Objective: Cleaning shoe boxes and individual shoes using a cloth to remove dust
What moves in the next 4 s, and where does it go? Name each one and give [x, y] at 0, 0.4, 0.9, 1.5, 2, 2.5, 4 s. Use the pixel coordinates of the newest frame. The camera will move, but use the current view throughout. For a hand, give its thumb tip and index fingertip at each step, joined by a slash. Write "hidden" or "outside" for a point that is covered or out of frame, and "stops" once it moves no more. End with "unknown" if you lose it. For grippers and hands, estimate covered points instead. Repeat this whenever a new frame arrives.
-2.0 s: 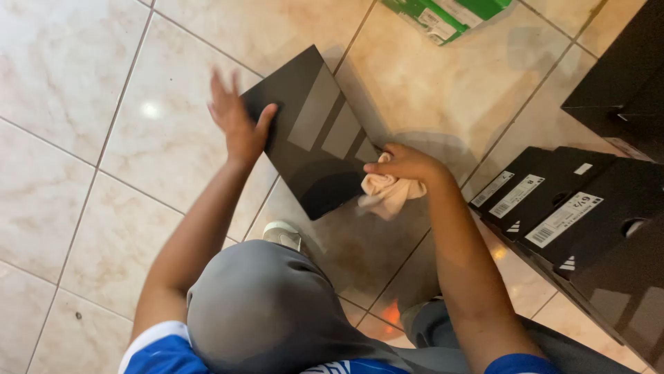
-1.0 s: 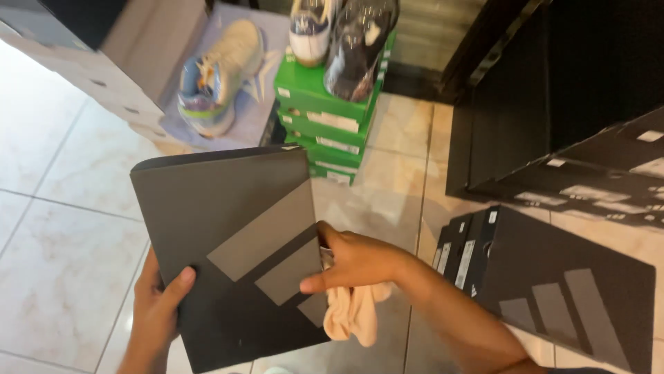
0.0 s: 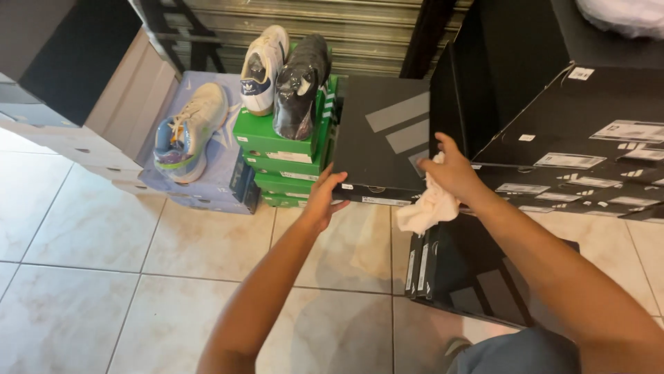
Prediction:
peach cleaning cloth: [428, 206] [380, 222] [378, 233] [595, 307] [564, 333] [523, 229] [477, 152]
black Adidas shoe box: [384, 137] [368, 172] [372, 177] [398, 192] [398, 192] [398, 192] hidden
black Adidas shoe box: [488, 278] [488, 278] [488, 278] [499, 278] [508, 279] [443, 243] [451, 157]
left hand: [347, 172]/[336, 162] [345, 192]/[334, 189] [346, 197]/[337, 189] [447, 255]/[443, 241] [483, 271]/[455, 255] [414, 279]/[370, 270] [429, 161]/[410, 175]
right hand: [418, 163]/[437, 137] [378, 201]/[387, 180] [370, 208]/[383, 184] [522, 292]/[553, 296] [553, 320]/[559, 328] [531, 225]/[526, 216] [479, 149]/[488, 130]

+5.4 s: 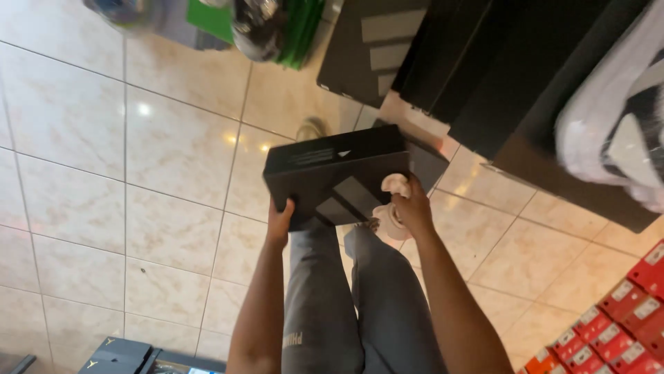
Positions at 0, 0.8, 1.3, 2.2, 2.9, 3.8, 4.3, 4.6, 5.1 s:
peach cleaning cloth: [392, 206] [378, 15] outside [391, 214] [391, 198] [351, 31] outside outside [71, 255]
black Adidas shoe box: [337, 180] [345, 68] [351, 50] [311, 5] [311, 5] [311, 5] [311, 5] [311, 5] hidden
black Adidas shoe box: [425, 158] [425, 158] [425, 158] [376, 164] [373, 166] [295, 62] outside outside outside
left hand: [291, 198]/[279, 186] [314, 129]/[321, 132] [332, 115]/[336, 122] [335, 174]/[329, 168] [338, 171]/[328, 153] [270, 139]/[277, 132] [306, 62]/[313, 71] [324, 147]/[338, 126] [256, 192]/[282, 172]
right hand: [394, 197]/[404, 174] [384, 14]/outside outside [392, 207]/[400, 199] [394, 193]/[400, 185] [360, 9]/outside outside outside [85, 240]/[124, 148]

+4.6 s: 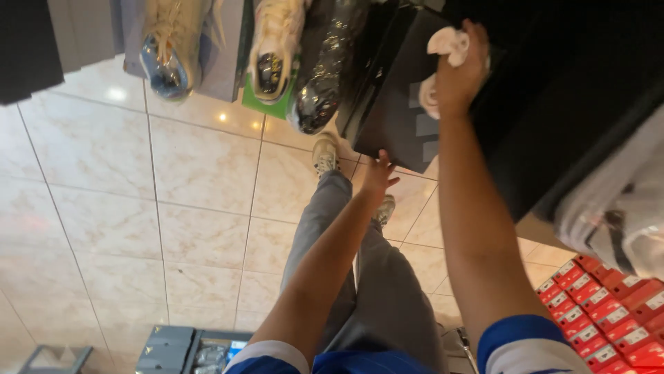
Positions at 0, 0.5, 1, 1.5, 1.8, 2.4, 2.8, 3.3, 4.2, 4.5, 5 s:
peach cleaning cloth: [442, 62] [433, 361] [573, 258] [499, 100] [518, 14] outside outside outside hidden hidden hidden
black Adidas shoe box: [410, 96] [495, 6] stops
black plastic-wrapped shoe: [326, 68] [326, 68] [326, 68] [326, 68] outside outside [451, 11] stops
white sneaker with navy and red stripes: [275, 50] [275, 50] [275, 50] [275, 50] [275, 50] [275, 50] [275, 50] outside [550, 181] [609, 210] outside
left hand: [383, 185]/[391, 166] [376, 256]/[387, 239] [459, 193]/[448, 174] [418, 34]/[354, 6] [435, 13]/outside [496, 23]/outside outside outside unknown
right hand: [449, 55]/[466, 22] [444, 360]/[436, 329] [557, 288]/[593, 241] [497, 128]/[508, 90] [506, 41]/[518, 25] [534, 8]/outside outside [551, 41]/outside unknown

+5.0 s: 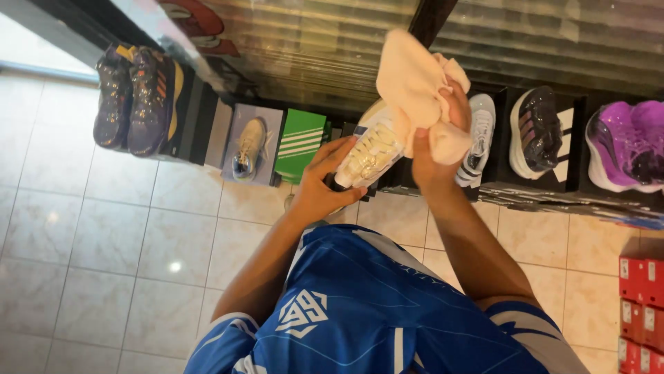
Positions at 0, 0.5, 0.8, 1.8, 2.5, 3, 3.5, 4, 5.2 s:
peach cleaning cloth: [420, 93] [378, 123] [325, 84] [306, 169] [277, 199] [362, 121] [374, 111] [381, 88] [298, 83]
white sneaker with navy and red stripes: [371, 151] [355, 124] [327, 139] [218, 119] [261, 118] [347, 117] [361, 103] [378, 71] [362, 62]
left hand: [367, 193]/[354, 139] [331, 139]/[338, 109] [305, 134]/[295, 111] [198, 150]/[195, 126] [245, 148]/[243, 122] [343, 125]/[331, 110] [363, 122]/[353, 102] [354, 91]/[350, 77] [294, 103]/[280, 99]
right hand: [407, 129]/[434, 93] [390, 162]/[407, 137] [328, 111]/[344, 76] [286, 199]/[301, 175] [269, 203]/[282, 177] [360, 139]/[364, 140] [371, 120]/[375, 114] [371, 100]/[387, 83] [298, 83]/[292, 78]

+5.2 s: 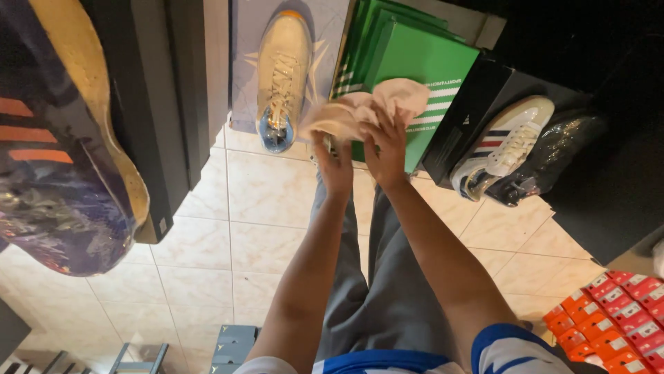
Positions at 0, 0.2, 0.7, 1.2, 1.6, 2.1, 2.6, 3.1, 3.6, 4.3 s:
peach cleaning cloth: [363, 112] [367, 115] [421, 47] [364, 118] [352, 145] [408, 153] [430, 148] [441, 35] [449, 35] [412, 156]
green Adidas shoe box: [413, 91] [413, 91] [424, 109] [424, 103] [416, 88] [391, 77] [387, 95] [395, 107] [395, 104] [374, 100]
left hand: [349, 141]/[321, 129] [375, 132]/[347, 110] [397, 60]/[392, 53] [366, 155]/[363, 162] [381, 161]/[379, 163] [417, 158]/[408, 166] [380, 105]/[343, 72] [384, 121]/[355, 87] [385, 120]/[356, 85] [343, 107]/[344, 92]
right hand: [369, 132]/[359, 122] [393, 139]/[396, 125] [397, 139]/[450, 110] [397, 131]/[453, 105] [418, 135]/[463, 111] [436, 146]/[447, 121] [444, 152]/[445, 141] [449, 34]/[434, 34] [455, 47]/[453, 34] [422, 146]/[422, 133]

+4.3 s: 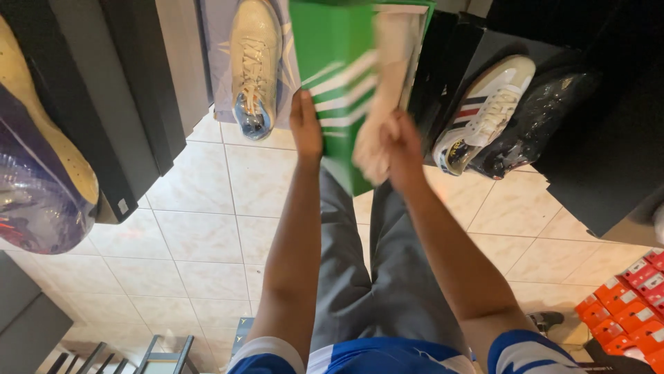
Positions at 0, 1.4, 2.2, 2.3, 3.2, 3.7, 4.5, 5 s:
peach cleaning cloth: [376, 140] [427, 170] [409, 142] [412, 141] [393, 162] [379, 272] [384, 231] [399, 240]
green Adidas shoe box: [348, 88] [380, 89] [396, 82] [398, 82] [387, 111] [384, 234] [409, 219] [404, 226]
left hand: [311, 97]/[311, 83] [321, 97]/[317, 79] [363, 94]/[340, 75] [361, 95]/[343, 76] [356, 130]/[337, 113] [355, 254]/[343, 227] [395, 212]/[401, 201] [388, 215]/[396, 198]
right hand: [384, 129]/[384, 116] [411, 156]/[411, 131] [417, 111]/[422, 112] [420, 111]/[425, 109] [396, 144]/[402, 130] [384, 263]/[395, 238] [390, 229]/[386, 228] [403, 237]/[401, 241]

